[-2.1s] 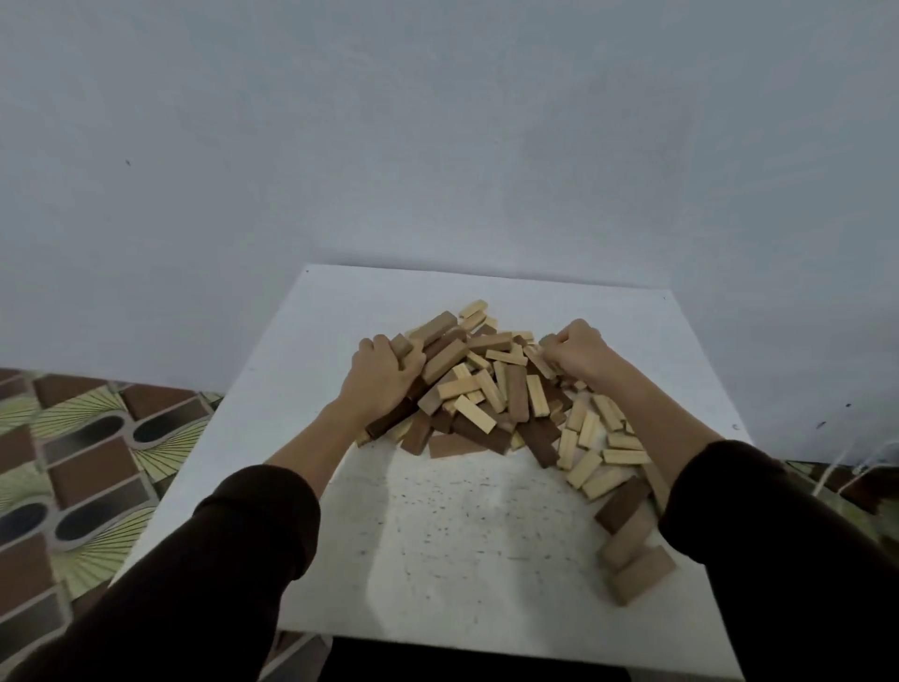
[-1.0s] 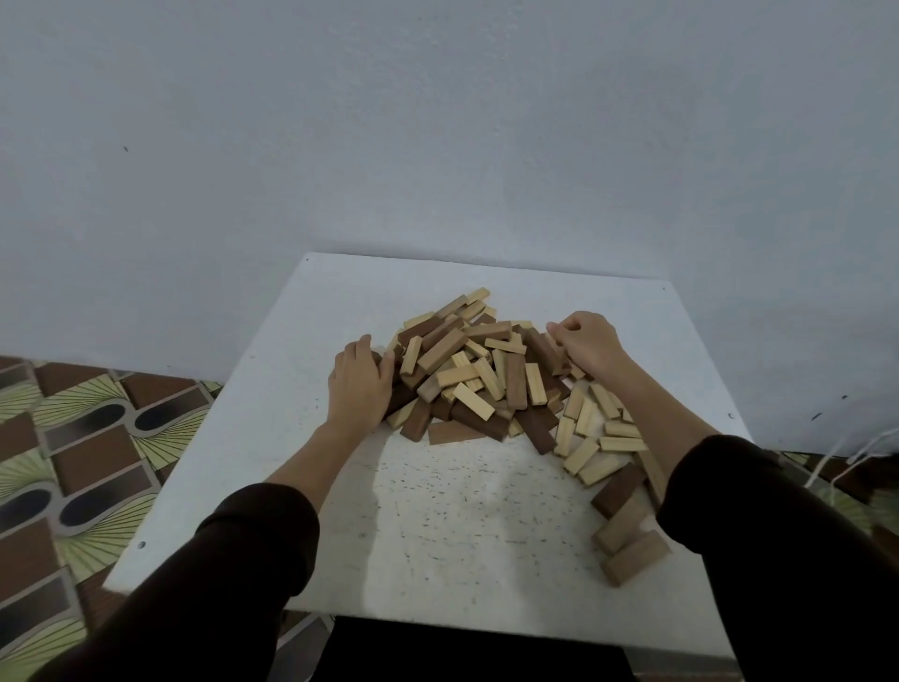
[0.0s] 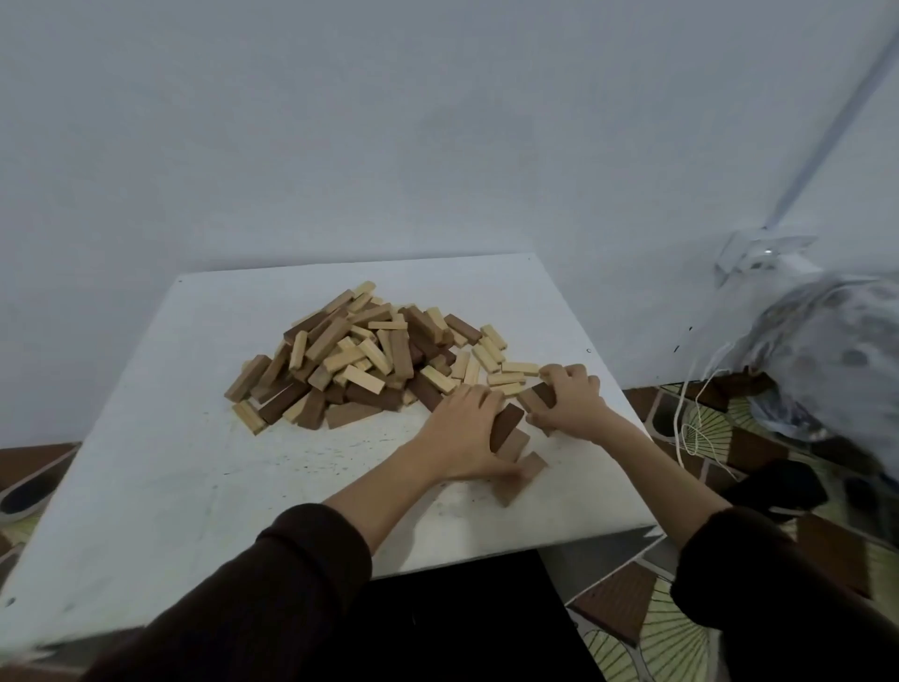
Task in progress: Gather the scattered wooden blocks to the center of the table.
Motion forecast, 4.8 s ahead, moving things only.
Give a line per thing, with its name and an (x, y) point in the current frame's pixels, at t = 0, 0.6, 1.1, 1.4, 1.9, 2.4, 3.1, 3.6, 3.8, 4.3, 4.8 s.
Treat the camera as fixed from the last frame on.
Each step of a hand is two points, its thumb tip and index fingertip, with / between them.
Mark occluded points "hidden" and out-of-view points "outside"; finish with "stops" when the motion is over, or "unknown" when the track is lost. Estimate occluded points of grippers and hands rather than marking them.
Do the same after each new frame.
pile of light and dark wooden blocks: (368, 359) (368, 359) (368, 359) (368, 359) (368, 359) (344, 352) (343, 355) (349, 355) (348, 354) (364, 356) (366, 353)
bunch of three brown wooden blocks: (511, 450) (516, 445) (514, 442) (511, 442) (433, 369) (277, 327) (282, 341) (285, 342) (282, 340) (283, 348) (283, 348)
bunch of brown and light wooden blocks: (539, 398) (539, 398) (536, 396) (534, 391) (493, 316) (362, 311) (352, 334) (353, 330) (353, 329) (358, 331) (364, 334)
brown wooden block: (402, 354) (402, 354) (402, 354) (402, 354) hidden hidden (414, 406) (412, 430) stops
left hand: (528, 466)/(502, 394) (537, 477)/(499, 385) (526, 475)/(500, 385) (521, 474)/(499, 383) (450, 399)/(422, 321) (298, 333)/(244, 317) (305, 339)/(276, 326) (304, 340)/(281, 328) (303, 335)/(282, 324) (373, 306)/(363, 284) (443, 360)/(440, 345)
right hand: (526, 413)/(542, 370) (530, 409)/(546, 372) (523, 407)/(554, 367) (526, 403)/(554, 363) (466, 321)/(511, 293) (350, 334)/(363, 284) (341, 337)/(347, 301) (340, 343)/(349, 307) (338, 346)/(350, 302) (466, 325)/(473, 307) (462, 363)/(483, 347)

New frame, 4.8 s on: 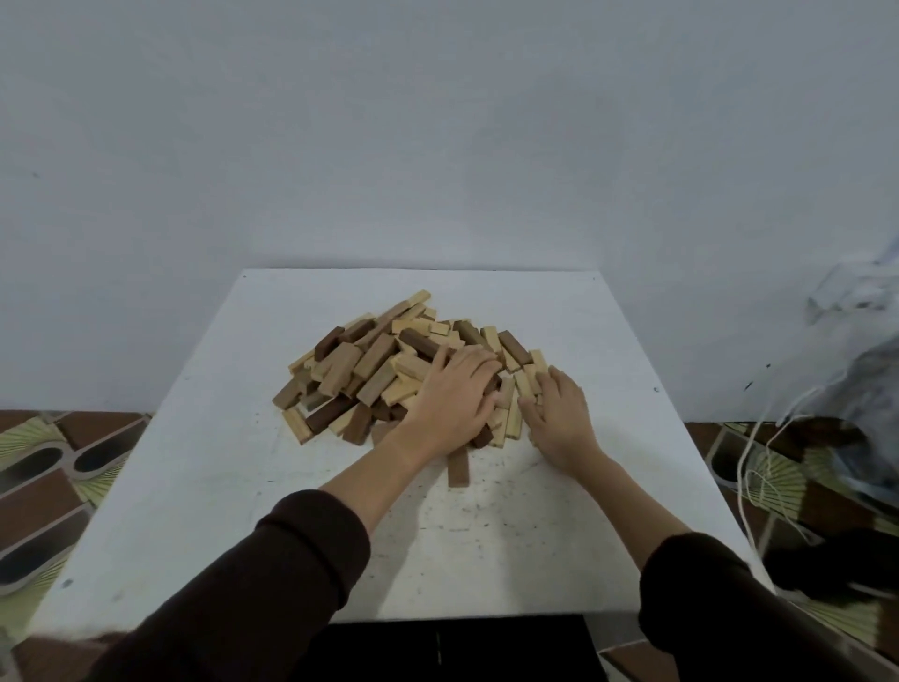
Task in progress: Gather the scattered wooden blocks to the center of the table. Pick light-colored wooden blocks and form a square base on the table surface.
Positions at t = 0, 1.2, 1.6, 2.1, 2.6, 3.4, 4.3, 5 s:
pile of light and dark wooden blocks: (417, 373) (422, 360) (424, 346) (423, 340) stops
bunch of three brown wooden blocks: (337, 360) (343, 344) (354, 328) (357, 321) (350, 328) stops
bunch of brown and light wooden blocks: (417, 353) (428, 353) (433, 336) stops
brown wooden block: (458, 467) (434, 439) (433, 418) (433, 408) stops
light wooden block: hidden hidden hidden hidden hidden (463, 454) (450, 468) (443, 489)
light wooden block: hidden hidden hidden hidden hidden (475, 436) (466, 468) (457, 491)
light wooden block: hidden hidden hidden hidden hidden (514, 393) (483, 467) (473, 489)
light wooden block: hidden (548, 392) (541, 373) stops
left hand: (498, 389)/(495, 370) (389, 418)/(341, 344) (392, 398)/(348, 330) (392, 391)/(348, 321) (402, 397)/(403, 388) (472, 470)/(461, 436) (476, 487)/(466, 437) (466, 518)/(457, 440)
right hand: (516, 391)/(538, 373) (431, 425)/(468, 356) (430, 402)/(465, 340) (431, 391)/(465, 334) (496, 412)/(495, 391) (487, 471)/(472, 461) (497, 477)/(480, 435) (456, 519)/(461, 441)

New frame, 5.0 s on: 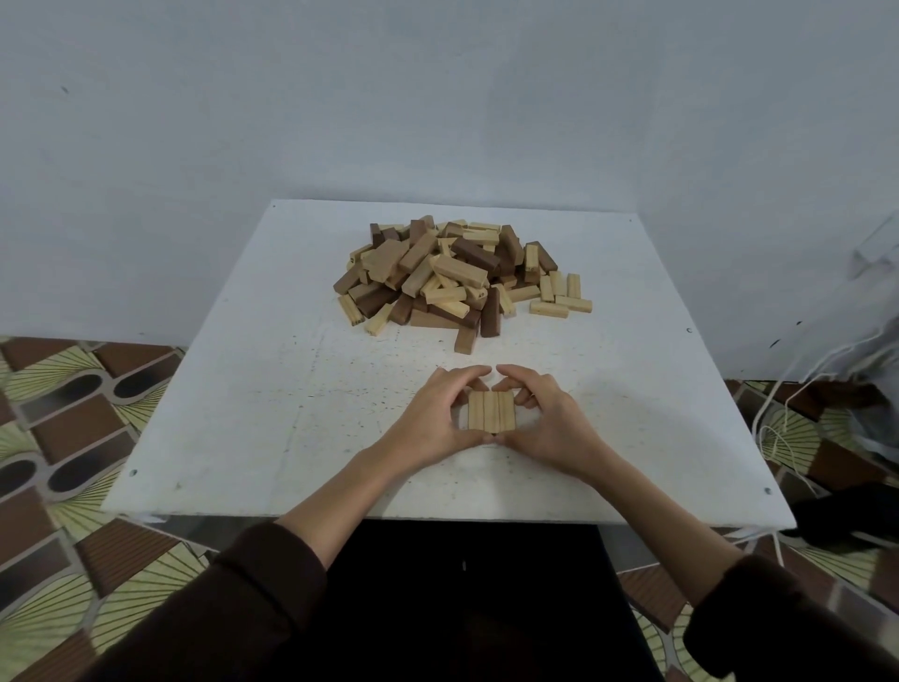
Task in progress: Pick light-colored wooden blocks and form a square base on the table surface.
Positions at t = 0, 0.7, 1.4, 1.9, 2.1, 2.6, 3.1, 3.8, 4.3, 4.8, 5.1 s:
light wooden block: (350, 309) (350, 309) (350, 309) (350, 309) (350, 309) (350, 309) (350, 309) (349, 332) (348, 349) (367, 352) (394, 352)
light wooden block: hidden hidden hidden hidden hidden hidden (382, 327) (372, 355) (372, 355) (376, 361) (395, 364)
light wooden block: (452, 308) (452, 308) (452, 308) (452, 308) (455, 307) (458, 309) (447, 317) (398, 362) (390, 359) (385, 369) (395, 377)
left hand: (499, 437)/(491, 365) (490, 443)/(483, 360) (493, 444)/(485, 361) (440, 319)/(435, 302) (448, 299)/(441, 281) (442, 297)/(446, 295) (384, 332)/(378, 329) (342, 332)/(356, 314) (334, 369)/(352, 360) (396, 387)/(364, 322) (393, 386)/(388, 318)
right hand: (488, 438)/(495, 367) (489, 442)/(494, 365) (490, 445)/(493, 366) (484, 328)/(487, 313) (465, 314)/(475, 306) (462, 313)/(471, 306) (455, 330)/(466, 323) (387, 371)/(398, 357) (382, 367)/(386, 337) (387, 371)/(385, 340) (404, 381)/(409, 341)

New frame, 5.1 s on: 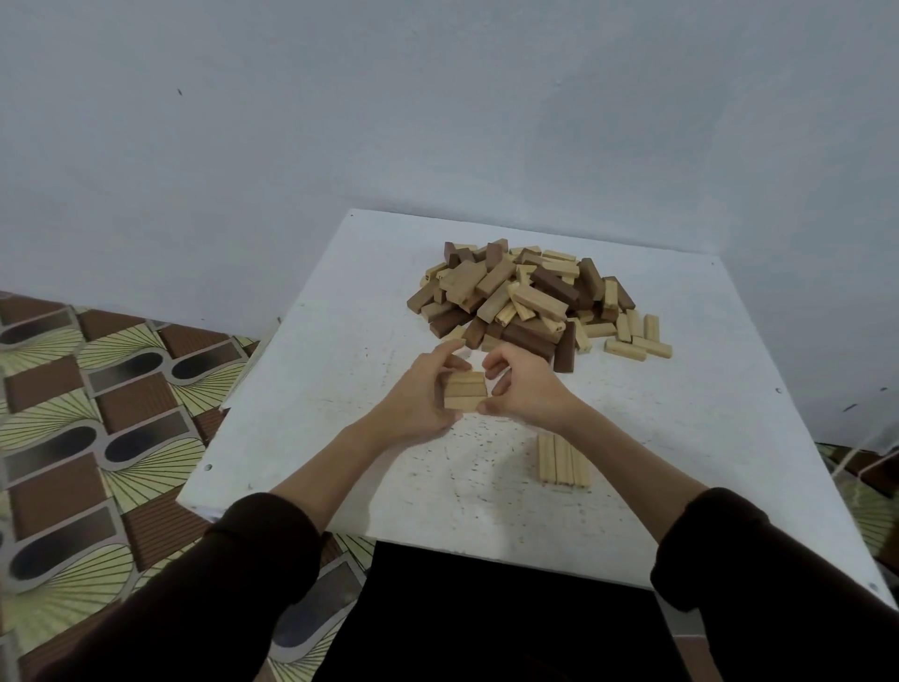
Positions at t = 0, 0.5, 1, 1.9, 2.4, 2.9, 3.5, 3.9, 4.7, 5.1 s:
light wooden block: (465, 377) (463, 378) (464, 379) (465, 378) (465, 379) (545, 412) (567, 435) (548, 427) stops
light wooden block: (465, 389) (465, 390) (465, 391) (464, 391) (465, 392) (545, 426) (566, 451) (547, 441) stops
light wooden block: (465, 404) (466, 403) (465, 404) (466, 404) (465, 404) (546, 441) (565, 468) (548, 458) stops
left hand: (460, 411)/(463, 342) (465, 415)/(449, 340) (460, 417)/(447, 341) (460, 419)/(449, 340) (459, 416)/(448, 340) (541, 454)/(532, 365) (571, 489)/(565, 393) (550, 470)/(551, 384) (548, 465)/(509, 393) (544, 464)/(508, 394)
right hand: (474, 409)/(481, 367) (474, 417)/(472, 354) (474, 416)/(471, 357) (474, 417)/(469, 358) (474, 417)/(468, 359) (555, 450)/(551, 385) (562, 487)/(562, 407) (544, 469)/(543, 402) (554, 476)/(579, 410) (551, 475)/(572, 408)

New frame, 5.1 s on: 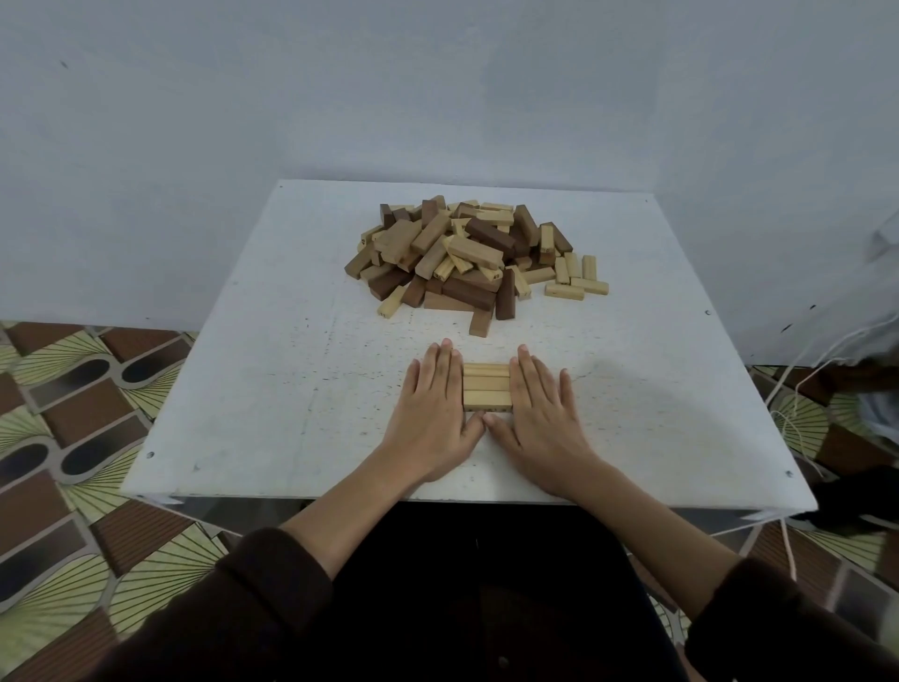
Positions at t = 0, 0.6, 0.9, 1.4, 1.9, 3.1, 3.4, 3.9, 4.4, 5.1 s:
light wooden block: (392, 301) (392, 301) (392, 301) (392, 301) (392, 301) (388, 315) (387, 319) (382, 347) (382, 344) (388, 347)
light wooden block: (565, 291) (565, 291) (565, 291) (565, 291) (565, 291) (559, 297) (558, 299) (529, 280) (397, 330) (402, 343)
light wooden block: (590, 285) (590, 285) (590, 285) (590, 285) (590, 285) hidden hidden (548, 284) (416, 335) (413, 339)
left hand: (487, 405)/(452, 346) (482, 405)/(453, 346) (482, 405)/(453, 346) (484, 406)/(453, 348) (481, 407)/(453, 345) (394, 310)/(396, 319) (378, 333)/(383, 332) (386, 362)/(383, 333) (390, 361)/(384, 312) (398, 367)/(395, 327)
right hand: (490, 412)/(514, 351) (499, 406)/(512, 351) (500, 405)/(514, 354) (498, 409)/(514, 354) (500, 406)/(511, 352) (586, 304)/(572, 292) (569, 302)/(572, 294) (533, 290)/(548, 272) (392, 338)/(410, 313) (404, 362)/(393, 311)

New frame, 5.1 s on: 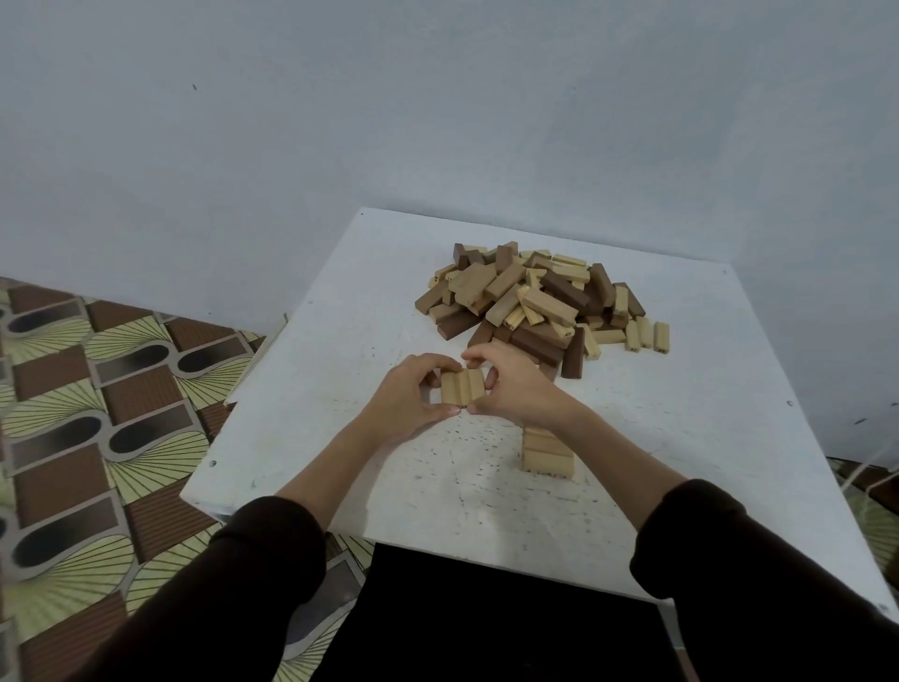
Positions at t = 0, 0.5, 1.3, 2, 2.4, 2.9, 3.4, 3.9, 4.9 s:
light wooden block: (449, 389) (449, 387) (545, 439) (542, 442) stops
light wooden block: (464, 387) (463, 387) (564, 442) (561, 445) stops
light wooden block: (476, 385) (477, 386) (582, 442) (578, 449) stops
left hand: (457, 411)/(459, 370) (461, 412)/(459, 351) (558, 470)/(566, 386) (553, 473)/(555, 389) (556, 468)/(555, 385) (556, 475)/(538, 384) (547, 468)/(519, 393) (547, 473)/(517, 393) (557, 476)/(519, 390)
right hand: (464, 407)/(459, 354) (465, 409)/(458, 351) (561, 459)/(555, 390) (554, 473)/(554, 398) (551, 470)/(550, 399) (543, 474)/(573, 387) (542, 471)/(581, 403) (541, 470)/(579, 401) (528, 470)/(583, 401)

